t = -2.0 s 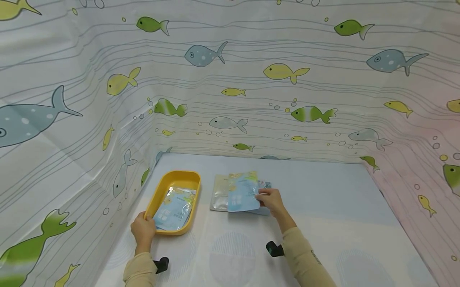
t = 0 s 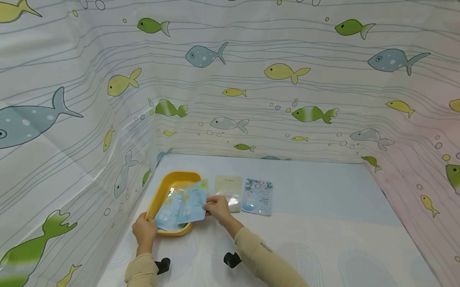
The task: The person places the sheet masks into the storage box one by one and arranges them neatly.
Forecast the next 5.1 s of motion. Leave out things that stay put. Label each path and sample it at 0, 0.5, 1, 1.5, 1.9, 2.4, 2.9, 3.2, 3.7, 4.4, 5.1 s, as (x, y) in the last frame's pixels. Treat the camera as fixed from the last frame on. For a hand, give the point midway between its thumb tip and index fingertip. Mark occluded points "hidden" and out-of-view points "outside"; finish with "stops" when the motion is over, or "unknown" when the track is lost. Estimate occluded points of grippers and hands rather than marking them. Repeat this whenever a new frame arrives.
light blue sheet mask with yellow print: (193, 202) (185, 206) (177, 209) stops
right hand: (199, 205) (189, 210) (185, 213) (183, 213) (185, 214) (220, 199) (253, 196) (260, 196) (262, 203) (268, 203) (272, 203)

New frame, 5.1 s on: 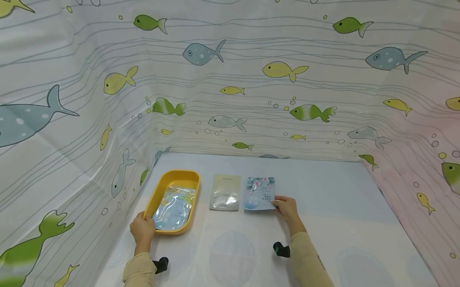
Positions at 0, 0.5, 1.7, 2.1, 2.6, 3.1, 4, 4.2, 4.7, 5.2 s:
blue sheet mask with pink flowers: (259, 194) (257, 192) (235, 191) (224, 191) (205, 192) (190, 195) (179, 202) (178, 202) (177, 205) (174, 208)
right hand: (270, 202) (267, 200) (245, 197) (233, 198) (215, 198) (199, 200) (184, 208) stops

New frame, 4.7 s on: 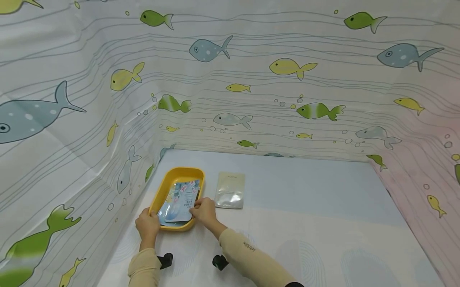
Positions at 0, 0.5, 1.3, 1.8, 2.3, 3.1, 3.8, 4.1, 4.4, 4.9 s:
blue sheet mask with pink flowers: (182, 202) (180, 206) (175, 212) stops
beige and silver sheet mask: (230, 190) (230, 190) (230, 190) (230, 190) (230, 190) (229, 192) (227, 189) (226, 185) (224, 182) (208, 184)
right hand: (187, 209) (189, 208) (227, 197) (232, 198) (234, 201) (236, 202) (234, 199) (231, 195) (229, 193) (214, 195)

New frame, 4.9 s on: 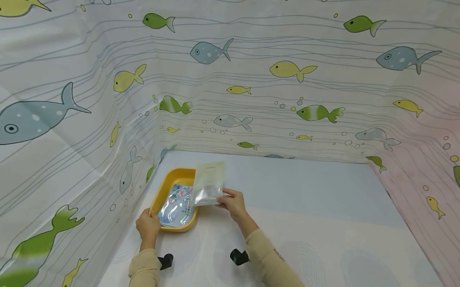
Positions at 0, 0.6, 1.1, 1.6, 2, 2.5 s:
beige and silver sheet mask: (208, 184) (188, 194) (181, 196) (175, 202) stops
right hand: (214, 195) (195, 204) (187, 206) (186, 208) (190, 211) (235, 203)

